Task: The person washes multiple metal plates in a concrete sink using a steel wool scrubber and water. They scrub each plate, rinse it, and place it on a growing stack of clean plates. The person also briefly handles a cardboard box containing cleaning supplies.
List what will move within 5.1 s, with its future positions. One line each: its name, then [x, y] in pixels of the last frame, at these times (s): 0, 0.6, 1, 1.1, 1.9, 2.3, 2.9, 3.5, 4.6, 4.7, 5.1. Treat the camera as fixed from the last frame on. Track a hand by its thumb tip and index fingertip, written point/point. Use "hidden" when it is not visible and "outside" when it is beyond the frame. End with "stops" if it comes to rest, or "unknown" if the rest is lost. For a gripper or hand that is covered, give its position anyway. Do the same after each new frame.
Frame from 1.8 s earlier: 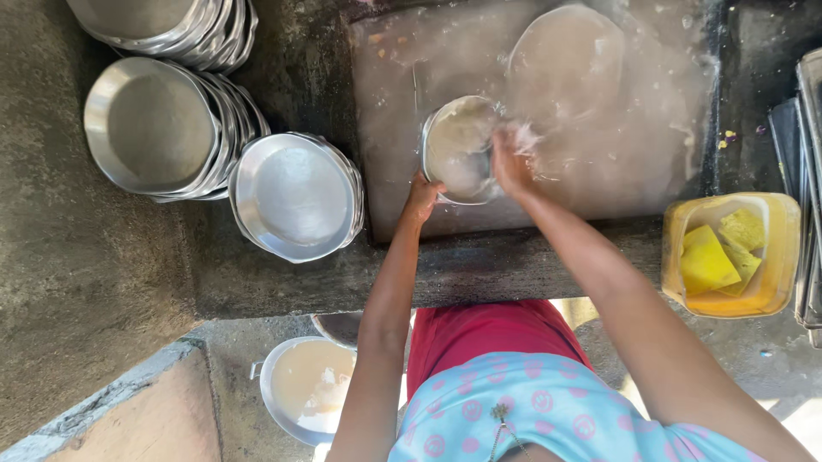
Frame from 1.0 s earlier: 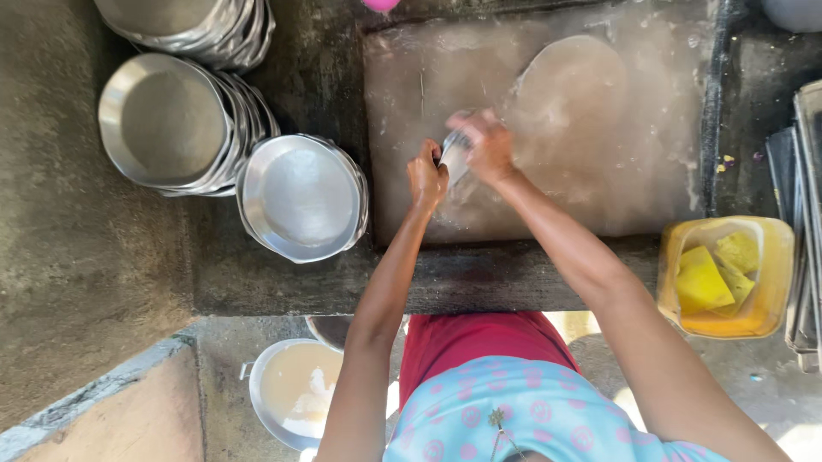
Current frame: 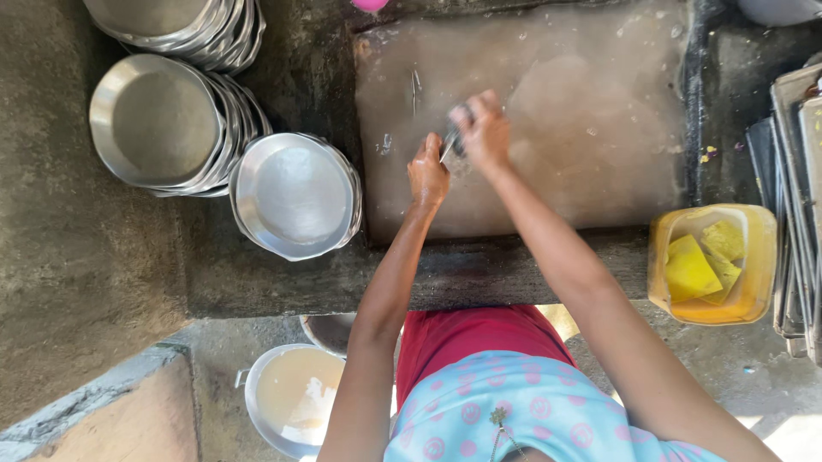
round metal plate: [451, 149] [455, 144] [458, 161] [450, 151] [451, 121] [406, 105] [305, 166] [266, 198] [254, 265] stops
stack of metal plates: [295, 195] [295, 195] [295, 195] [295, 195] [295, 195] [295, 195] [295, 195] [266, 197] [253, 220] stops
steel wool scrubber: [459, 130] [461, 127] [441, 146] [461, 180] [475, 66] [463, 132] [436, 232] [441, 236] stops
left hand: [436, 157]/[440, 143] [441, 160]/[443, 145] [437, 164]/[428, 148] [428, 158]/[424, 144] [429, 119]/[422, 105] [381, 108]/[368, 91] [260, 189]/[243, 176] [221, 228]/[222, 219] [541, 285]/[548, 264] [555, 293]/[560, 286] [635, 350]/[693, 333]
right hand: [465, 104]/[477, 98] [465, 112]/[475, 106] [453, 162]/[456, 146] [467, 179]/[472, 156] [471, 85]/[464, 75] [465, 128]/[470, 111] [425, 228]/[426, 203] [324, 179]/[329, 143] [579, 260]/[591, 259] [609, 280]/[618, 285] [660, 341]/[692, 311]

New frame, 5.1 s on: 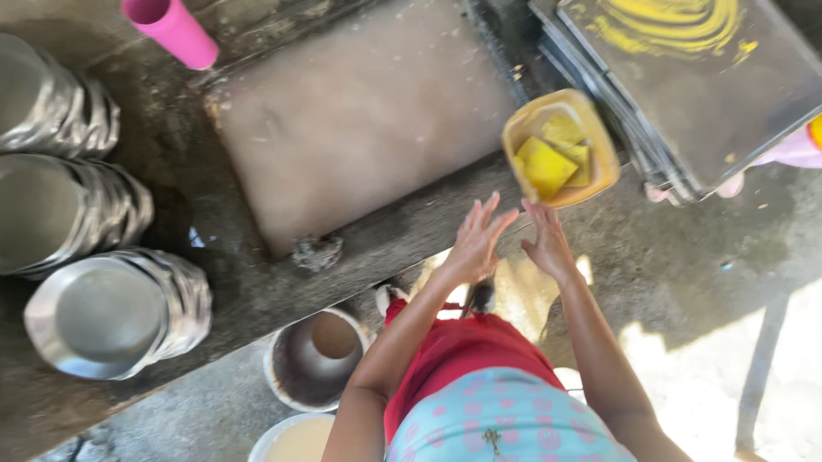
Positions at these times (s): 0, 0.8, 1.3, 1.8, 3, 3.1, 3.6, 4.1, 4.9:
left hand: [493, 256]/[517, 216] [521, 200]/[531, 188] [474, 209]/[476, 194] [505, 224]/[503, 216] [500, 236]/[499, 228] [500, 230]/[500, 221] [505, 236]/[509, 227] [507, 228]/[514, 220] [557, 250]/[553, 239]
right hand: [526, 241]/[527, 202] [541, 210]/[541, 186] [531, 199]/[530, 180] [520, 199]/[518, 185] [493, 186]/[488, 180] [488, 181]/[483, 176] [500, 183]/[494, 180] [520, 182]/[514, 180] [596, 291]/[589, 288]

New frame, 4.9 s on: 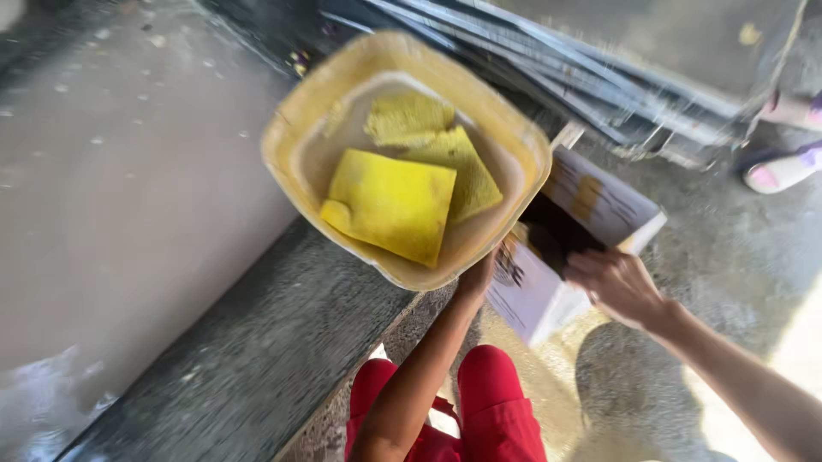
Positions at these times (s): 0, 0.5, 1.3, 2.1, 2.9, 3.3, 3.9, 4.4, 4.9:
white cardboard box: [565, 244] outside hidden hidden hidden hidden hidden hidden hidden
pink plastic soap wrapper: hidden hidden hidden hidden [208, 384] [207, 281] [197, 307] [203, 340] [200, 383]
left hand: [507, 231]/[499, 215] outside/[700, 380] unknown
right hand: [588, 279]/[576, 277] outside unknown

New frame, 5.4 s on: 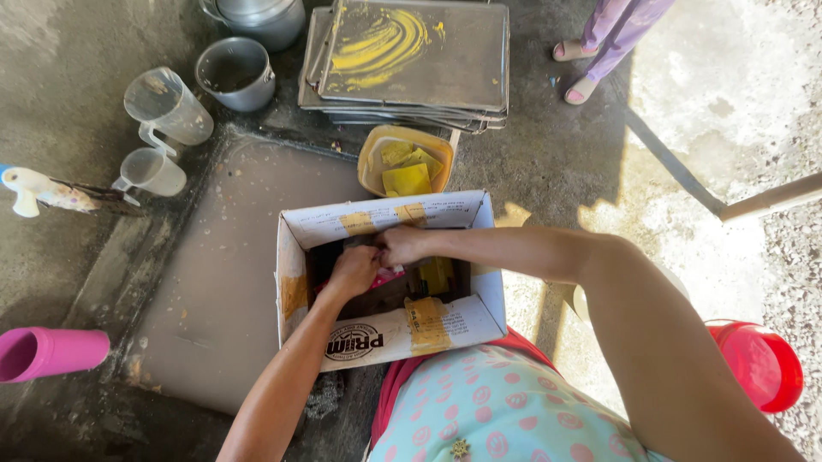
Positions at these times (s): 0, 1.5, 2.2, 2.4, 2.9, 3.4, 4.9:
white ridged soap bar: hidden hidden hidden [397, 268] [398, 266] [392, 259] [390, 246]
pink plastic soap wrapper: [388, 271] [380, 281] [391, 269] [386, 252] [369, 261] [366, 264] [376, 251]
left hand: [377, 260]/[379, 260] [400, 269]/[390, 265] [382, 262]/[381, 252] [378, 257]/[379, 251] [370, 251]/[370, 244] [371, 256]/[374, 244] [377, 251]/[378, 247]
right hand: [387, 263]/[384, 255] [397, 257]/[393, 258] [389, 251]/[383, 257] [387, 255]/[378, 252] [385, 254]/[374, 243] [392, 257]/[383, 233] [389, 270]/[374, 235]

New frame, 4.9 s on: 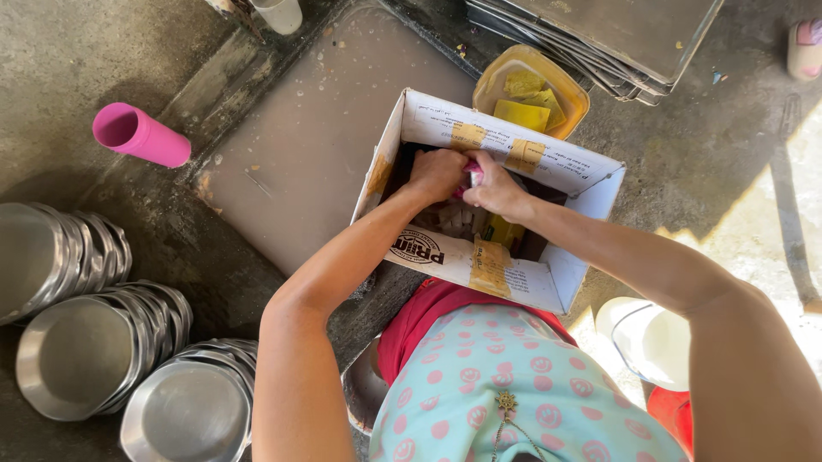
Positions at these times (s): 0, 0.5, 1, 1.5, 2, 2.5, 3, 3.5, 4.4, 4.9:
white cardboard box: [485, 203] [485, 203] [485, 203] [485, 203] [485, 203] [485, 203] [461, 180] [458, 196] [482, 227] [482, 227]
white ridged soap bar: [474, 178] [472, 194] [484, 180] [495, 200] [552, 208] [803, 140] [793, 177] [760, 176] [620, 355] [564, 382]
pink plastic soap wrapper: [467, 175] [456, 194] [455, 193] [473, 186] [491, 186] [497, 192] stops
left hand: [458, 179]/[460, 175] [448, 177]/[447, 178] [459, 188]/[469, 177] [462, 173]/[455, 171] [461, 184]/[460, 176] [493, 199]/[506, 179] [487, 136]/[499, 106] [563, 237]/[536, 208] [619, 364]/[604, 339] [562, 395]/[548, 370]
right hand: [464, 201]/[462, 161] [478, 217]/[458, 158] [484, 194]/[462, 165] [492, 230]/[476, 201] [554, 229]/[533, 181] outside/[816, 106] outside/[813, 153] [796, 178]/[778, 161] [634, 258]/[621, 212] [611, 248]/[636, 199]

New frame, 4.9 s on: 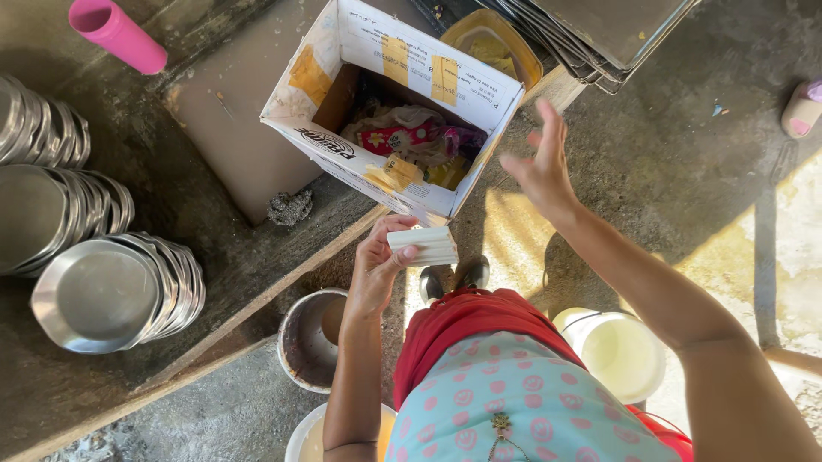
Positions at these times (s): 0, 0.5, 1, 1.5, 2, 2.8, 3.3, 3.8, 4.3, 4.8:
white cardboard box: [393, 115] [393, 128] [599, 229] [598, 183] [538, 174] [518, 164] hidden hidden hidden hidden
white ridged soap bar: [424, 245] [430, 266] [489, 262] [549, 214] [516, 202] [477, 193] [496, 196] [519, 200] [545, 205] [663, 138]
left hand: [415, 249]/[416, 237] [421, 265]/[423, 251] [479, 258]/[480, 249] [541, 214]/[541, 210] [511, 202]/[509, 203] [475, 192]/[475, 196] [480, 198]/[478, 200] [490, 206]/[487, 208] [542, 198]/[537, 202] [610, 181]/[597, 163]
right hand: [499, 152]/[524, 106] [478, 187]/[488, 179] [682, 289]/[685, 263] [658, 228]/[657, 216] [557, 189]/[561, 187] [486, 157]/[490, 160] [480, 142]/[483, 143] [497, 186]/[503, 186] [565, 193]/[556, 199] [686, 141]/[675, 138]

